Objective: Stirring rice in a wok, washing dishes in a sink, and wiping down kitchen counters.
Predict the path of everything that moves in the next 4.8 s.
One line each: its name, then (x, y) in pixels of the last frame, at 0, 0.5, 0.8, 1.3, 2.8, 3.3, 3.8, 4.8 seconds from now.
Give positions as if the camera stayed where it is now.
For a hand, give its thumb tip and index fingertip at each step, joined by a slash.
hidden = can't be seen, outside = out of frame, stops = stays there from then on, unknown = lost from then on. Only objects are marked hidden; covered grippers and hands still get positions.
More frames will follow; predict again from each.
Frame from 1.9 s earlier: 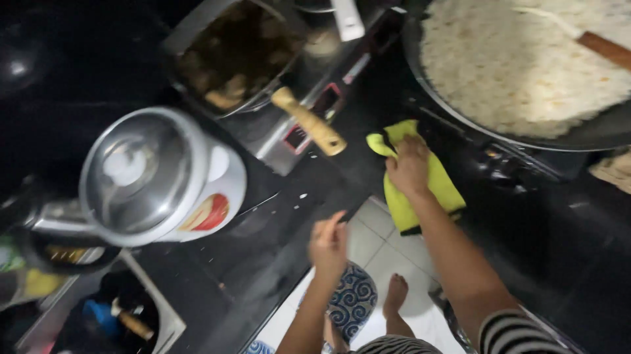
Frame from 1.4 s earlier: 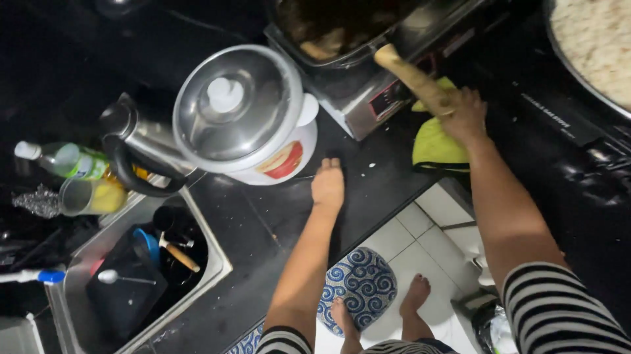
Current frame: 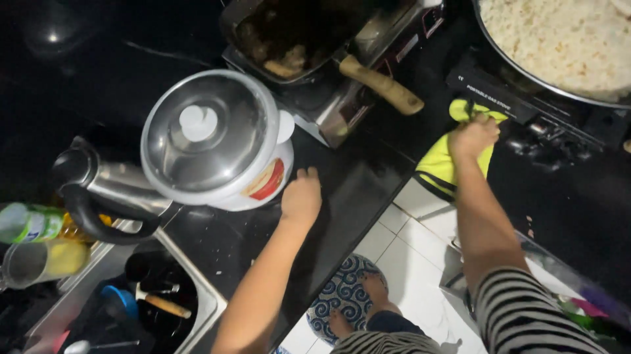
yellow cleaning cloth: (457, 149) (354, 221) (242, 272) (264, 237) outside outside outside (218, 317)
left hand: (312, 185)/(310, 174) (314, 177)/(312, 172) (336, 210)/(333, 210) outside outside outside outside unknown
right hand: (462, 121)/(476, 113) (319, 208)/(312, 207) (272, 239)/(269, 226) (251, 263)/(261, 228) outside outside outside (211, 330)/(204, 315)

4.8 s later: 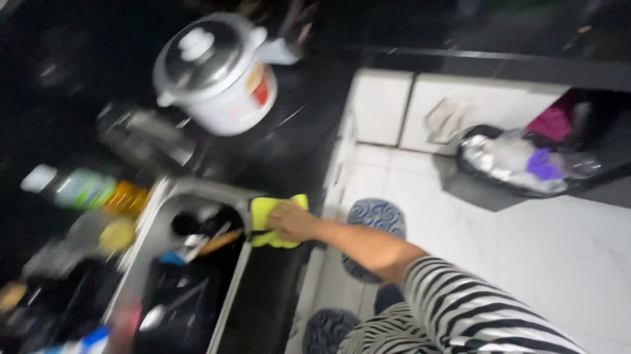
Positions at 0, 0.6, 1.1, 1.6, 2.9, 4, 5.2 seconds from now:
yellow cleaning cloth: (276, 221) (586, 35) hidden hidden hidden hidden hidden
red plastic cup: (126, 320) (126, 320) (126, 320) hidden (120, 290) (191, 302) (190, 263)
yellow dish sponge: (116, 235) (116, 235) (116, 235) (116, 235) (116, 235) (116, 235) (146, 254)
white faucet with blue handle: (79, 342) (79, 342) (79, 342) (43, 334) outside stops
right hand: (276, 231)/(264, 226) (551, 44)/(547, 37) (399, 107)/(399, 106) (215, 264)/(211, 269) (138, 284)/(125, 278) (157, 285)/(176, 285) (150, 263)/(146, 254)

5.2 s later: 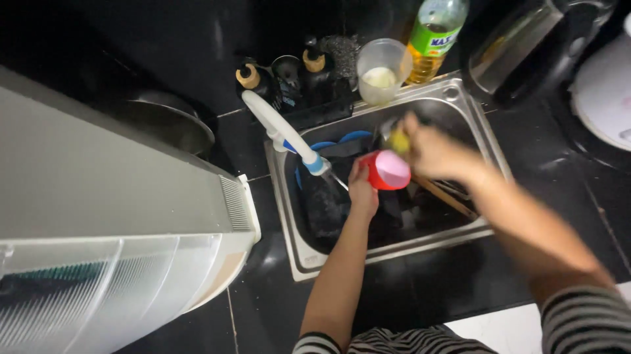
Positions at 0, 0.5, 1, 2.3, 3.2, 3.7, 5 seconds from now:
red plastic cup: (387, 170) (379, 181) (385, 190) (395, 176) (375, 187) (369, 187) (341, 199)
yellow dish sponge: (398, 140) (400, 157) (401, 172) (374, 169) (396, 191) (372, 194) (380, 74)
left hand: (368, 165)/(372, 153) (376, 161)/(381, 159) (376, 164)/(380, 161) (357, 171)/(367, 168) (365, 166)/(364, 171) (362, 163)/(374, 171) (331, 191)/(325, 194)
right hand: (398, 153)/(397, 138) (386, 192)/(381, 190) (393, 185)/(386, 164) (374, 184)/(365, 156) (388, 168)/(379, 171) (371, 193)/(367, 196) (362, 109)/(362, 97)

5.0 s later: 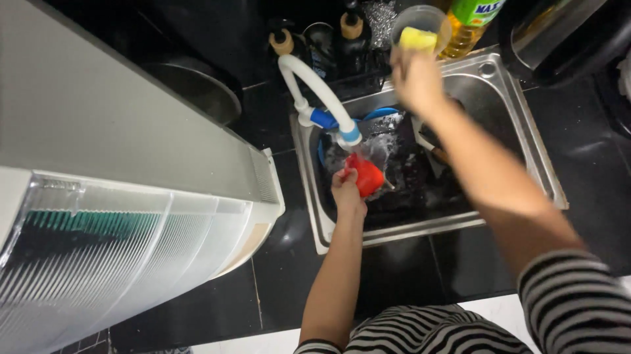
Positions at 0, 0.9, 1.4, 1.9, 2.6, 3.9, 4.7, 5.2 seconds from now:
red plastic cup: (365, 177) (363, 167) (373, 167) (369, 166) (349, 174) (377, 175) (353, 174) (365, 174)
left hand: (354, 169)/(348, 172) (350, 164)/(350, 158) (365, 167)/(361, 142) (369, 146)/(359, 149) (350, 147)/(354, 152) (378, 197)/(382, 174) (347, 155)/(346, 156) (353, 151)/(363, 160)
right hand: (394, 81)/(395, 68) (369, 153)/(367, 142) (381, 142)/(373, 146) (389, 147)/(382, 150) (343, 184)/(344, 170) (366, 159)/(360, 157) (355, 162)/(355, 159) (374, 145)/(370, 157)

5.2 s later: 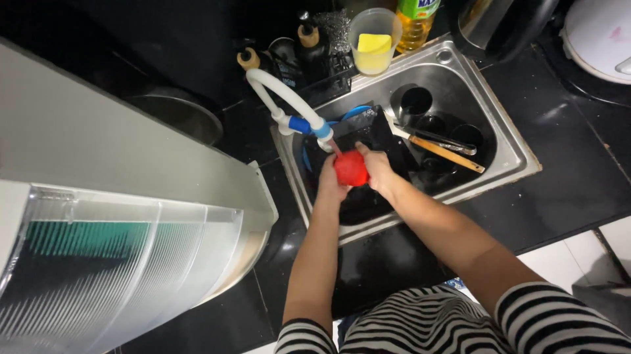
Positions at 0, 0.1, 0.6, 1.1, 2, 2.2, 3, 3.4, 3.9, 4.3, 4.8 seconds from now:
red plastic cup: (351, 168) (350, 172) (367, 173) (355, 176) (352, 179) (343, 179) (348, 173) (366, 177) (352, 166) (335, 168) (339, 165)
left hand: (336, 148)/(347, 155) (335, 152)/(339, 160) (371, 194)/(366, 168) (352, 156)/(350, 165) (332, 156)/(338, 156) (330, 163)/(338, 162) (351, 170)/(336, 169) (369, 195)/(365, 172) (356, 155)/(347, 163) (336, 161)/(330, 156) (340, 168)/(346, 160)
right hand: (355, 139)/(354, 152) (358, 145)/(357, 157) (349, 152)/(338, 155) (357, 154)/(352, 159) (337, 156)/(347, 162) (334, 175)/(334, 170) (344, 148)/(343, 168) (344, 163)/(338, 158) (355, 145)/(351, 153) (345, 150)/(349, 163) (331, 165)/(336, 167)

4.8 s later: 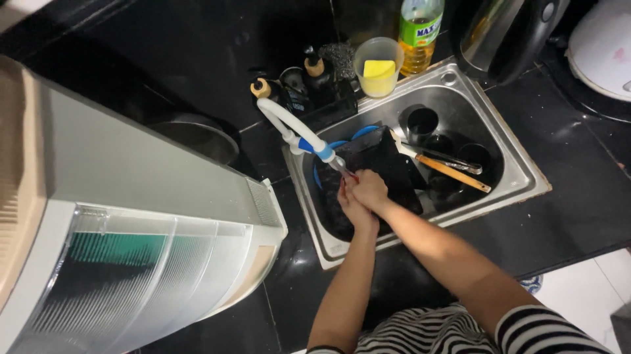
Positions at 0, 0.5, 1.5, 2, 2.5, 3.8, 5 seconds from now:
red plastic cup: (353, 183) (355, 182) (360, 192) (398, 173) (393, 190) (430, 201) (333, 285)
left hand: (354, 186)/(360, 179) (347, 195)/(358, 189) (318, 140)/(315, 146) (323, 139)/(314, 142) (376, 185)/(377, 185) (383, 214)/(378, 201) unknown
right hand: (345, 183)/(350, 185) (346, 187)/(348, 188) (367, 176)/(367, 180) (400, 161)/(402, 161) (396, 165)/(396, 172) (427, 194)/(437, 179) (347, 304)/(345, 281)

